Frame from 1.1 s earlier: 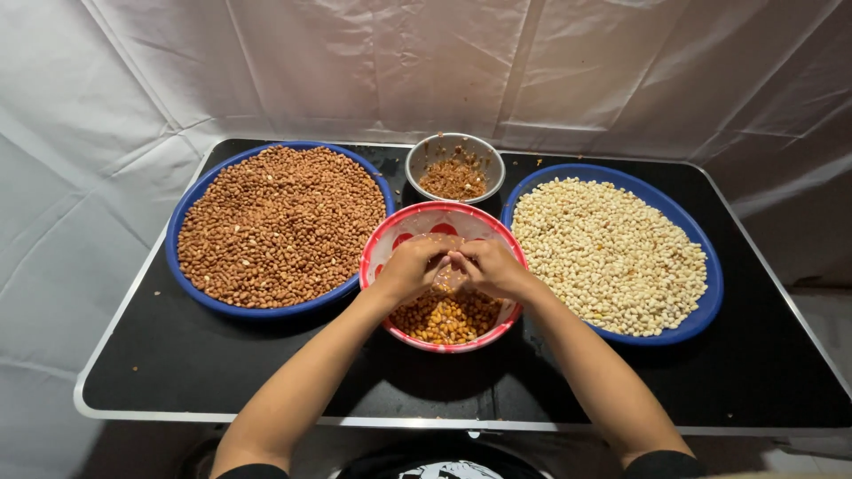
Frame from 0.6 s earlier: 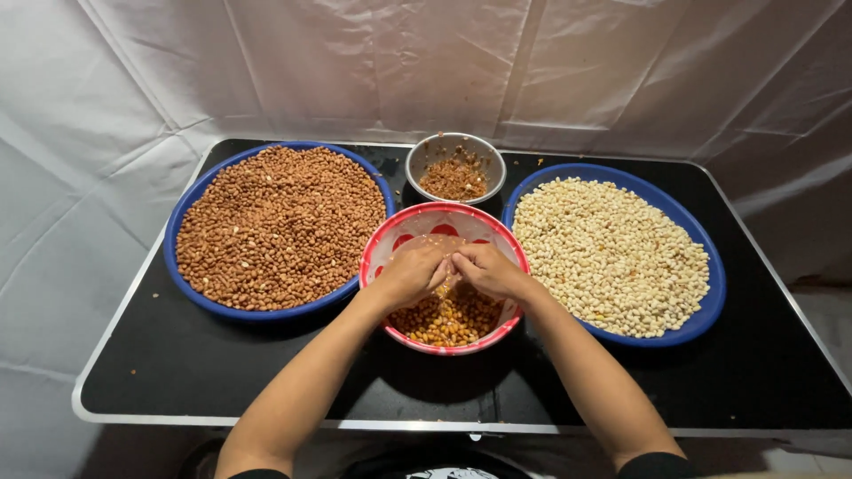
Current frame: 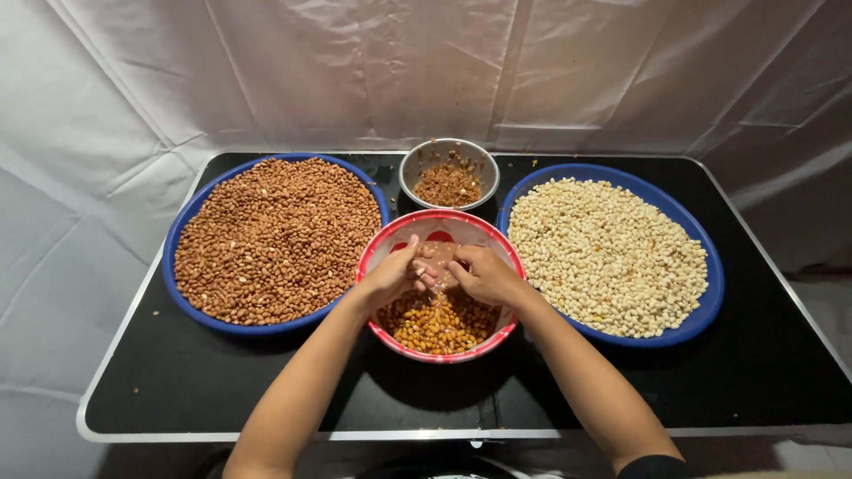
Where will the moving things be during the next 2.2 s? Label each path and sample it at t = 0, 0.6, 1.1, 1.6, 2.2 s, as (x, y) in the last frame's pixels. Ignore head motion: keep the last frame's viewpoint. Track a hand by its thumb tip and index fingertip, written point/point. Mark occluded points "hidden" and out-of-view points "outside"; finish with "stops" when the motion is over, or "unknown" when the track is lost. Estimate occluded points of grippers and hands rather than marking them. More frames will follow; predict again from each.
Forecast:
handful of soaked peanuts: (439, 323) (439, 323) (439, 323) (430, 273) (433, 265)
left hand: (416, 233)/(434, 255) (438, 259)/(441, 243) (414, 345)/(418, 292) (417, 274)/(419, 264) (430, 286)/(415, 271)
right hand: (450, 265)/(458, 270) (469, 254)/(464, 241) (476, 302)/(474, 259) (458, 278)/(447, 262) (440, 257)/(460, 278)

